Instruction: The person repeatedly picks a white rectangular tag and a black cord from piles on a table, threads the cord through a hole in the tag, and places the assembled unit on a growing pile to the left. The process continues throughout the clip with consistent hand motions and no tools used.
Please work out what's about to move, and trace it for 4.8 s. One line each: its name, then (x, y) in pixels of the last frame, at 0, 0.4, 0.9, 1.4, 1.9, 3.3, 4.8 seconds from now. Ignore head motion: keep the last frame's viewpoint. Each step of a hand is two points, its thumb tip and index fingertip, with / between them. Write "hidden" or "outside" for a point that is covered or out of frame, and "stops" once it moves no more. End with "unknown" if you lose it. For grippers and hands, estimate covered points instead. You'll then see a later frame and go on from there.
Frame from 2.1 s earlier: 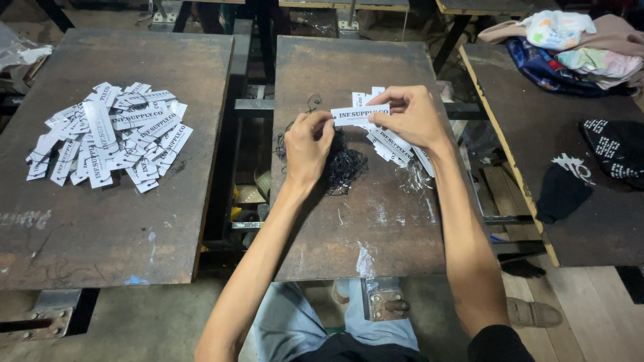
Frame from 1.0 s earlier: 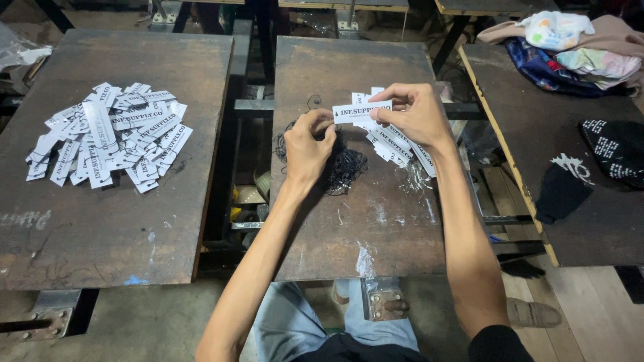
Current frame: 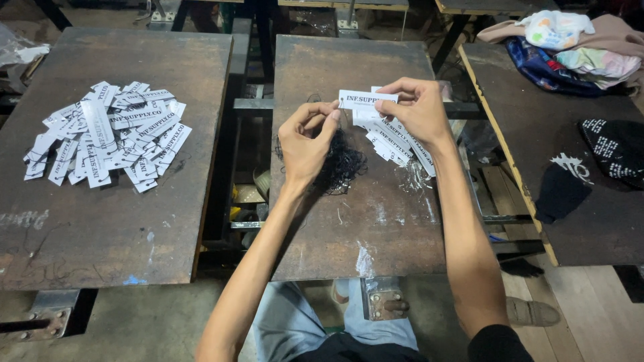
white printed hang tag: (368, 102) (375, 95) (378, 87) (369, 83) (360, 102) (360, 118) (346, 126)
thin black cord: (338, 106) (349, 106) (355, 102) (350, 104) (341, 110) (335, 111) (336, 126)
left hand: (339, 113)/(335, 111) (339, 114)/(336, 114) (354, 125)/(349, 120) (355, 137)/(356, 132) (340, 126)/(345, 121) (342, 116)/(331, 96) (336, 126)/(333, 116)
right hand: (379, 108)/(376, 91) (384, 103)/(383, 87) (387, 97)/(387, 86) (381, 89)/(384, 79) (374, 102)/(371, 91) (370, 120)/(366, 110) (358, 129)/(359, 116)

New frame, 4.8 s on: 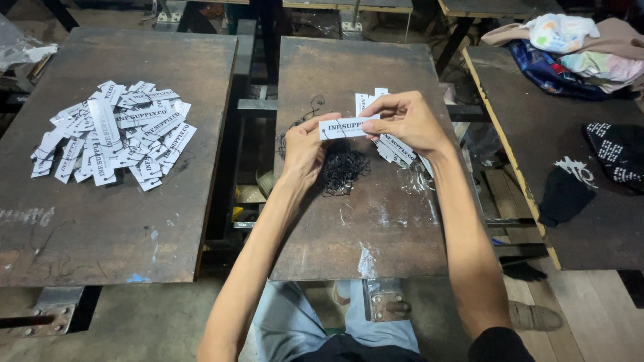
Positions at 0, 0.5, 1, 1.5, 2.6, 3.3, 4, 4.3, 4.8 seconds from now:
white printed hang tag: (349, 127) (353, 140) (351, 131) (351, 105) (315, 97) (155, 81) (56, 168) stops
thin black cord: (339, 127) (343, 138) (355, 125) (343, 105) (308, 94) (149, 83) (54, 172) stops
left hand: (340, 127)/(336, 116) (344, 122)/(338, 114) (355, 124)/(356, 116) (345, 122)/(345, 115) (319, 104)/(319, 99) (162, 87)/(167, 92) (141, 86)/(149, 88) (242, 69)/(248, 77) (328, 105)/(328, 108)
right hand: (361, 130)/(362, 117) (360, 142)/(356, 130) (362, 132)/(357, 121) (364, 115)/(364, 103) (365, 101)/(368, 92) (369, 101)/(369, 94) (373, 100)/(373, 95) (373, 102)/(375, 96) (350, 123)/(346, 113)

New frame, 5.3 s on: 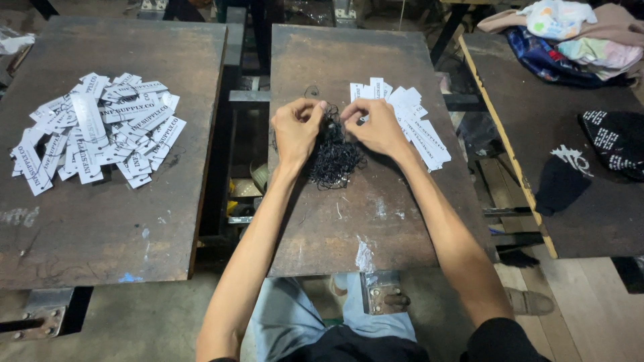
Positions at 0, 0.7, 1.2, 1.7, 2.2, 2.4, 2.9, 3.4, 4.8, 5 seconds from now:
thin black cord: (333, 116) (346, 118) (349, 106) (333, 95) (323, 108) (323, 109) (300, 103) (332, 128) (311, 115) (311, 114)
left hand: (322, 104)/(325, 104) (344, 121)/(347, 105) (353, 105)/(345, 93) (327, 72)/(321, 62) (296, 81)/(288, 69) (288, 91)/(284, 79) (292, 101)/(292, 99) (331, 132)/(335, 118) (311, 117)/(311, 108) (310, 115)/(312, 106)
right hand: (346, 127)/(338, 123) (356, 108)/(350, 97) (348, 107)/(354, 99) (343, 114)/(354, 107) (359, 135)/(361, 128) (366, 125)/(366, 117) (371, 93)/(386, 67) (332, 123)/(349, 73) (380, 123)/(381, 107) (380, 123)/(379, 109)

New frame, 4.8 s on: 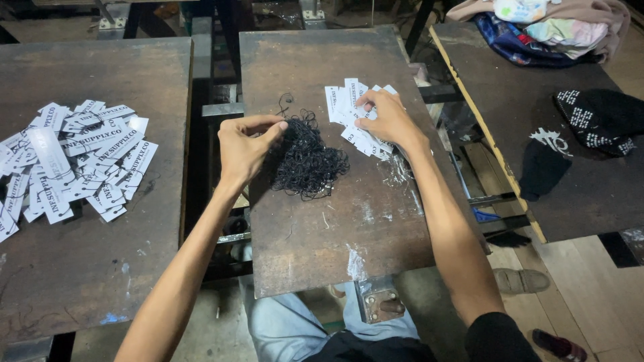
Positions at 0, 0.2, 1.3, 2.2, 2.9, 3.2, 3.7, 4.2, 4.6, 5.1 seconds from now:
white printed hang tag: (374, 118) (374, 118) (321, 134) (320, 139) (320, 128) (325, 120) (333, 108) (322, 105) (316, 100) (307, 114)
thin black cord: (285, 125) (284, 124) (296, 132) (299, 135) (280, 111) (274, 105) (278, 112) (292, 112) (296, 108) (288, 121)
left hand: (285, 127)/(284, 118) (284, 126)/(285, 116) (296, 134)/(296, 121) (300, 134)/(299, 123) (260, 103)/(272, 101) (225, 88)/(239, 92) (221, 84)/(231, 91) (285, 132)/(285, 118) (297, 135)/(298, 122) (299, 139)/(301, 132)
right hand: (358, 124)/(357, 107) (358, 124)/(356, 109) (313, 130)/(313, 114) (308, 137)/(305, 125) (317, 130)/(315, 111) (327, 122)/(323, 99) (334, 109)/(327, 95) (332, 109)/(326, 93) (326, 106)/(327, 90) (317, 115)/(315, 102)

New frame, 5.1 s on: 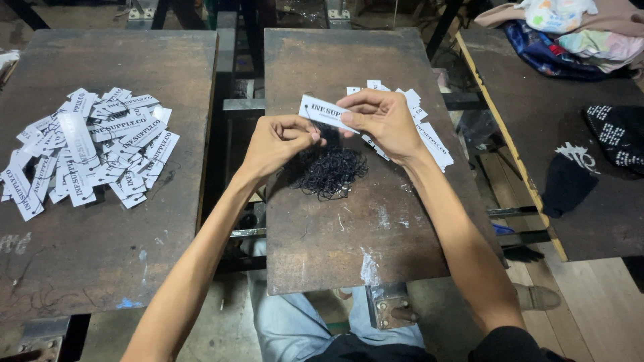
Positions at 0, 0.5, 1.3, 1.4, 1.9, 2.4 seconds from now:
white printed hang tag: (329, 114) (330, 147) (327, 115) (327, 114) (322, 108) (327, 145)
thin black cord: (310, 120) (309, 144) (308, 111) (307, 111) (309, 111) (313, 147)
left hand: (320, 138)/(322, 132) (312, 138)/(310, 112) (313, 125)/(300, 105) (314, 125)/(301, 108) (323, 133)/(294, 126) (309, 133)/(283, 102)
right hand: (339, 115)/(337, 102) (336, 142)/(328, 132) (335, 118)/(331, 104) (334, 117)/(331, 102) (332, 109)/(334, 98) (330, 140)/(326, 130)

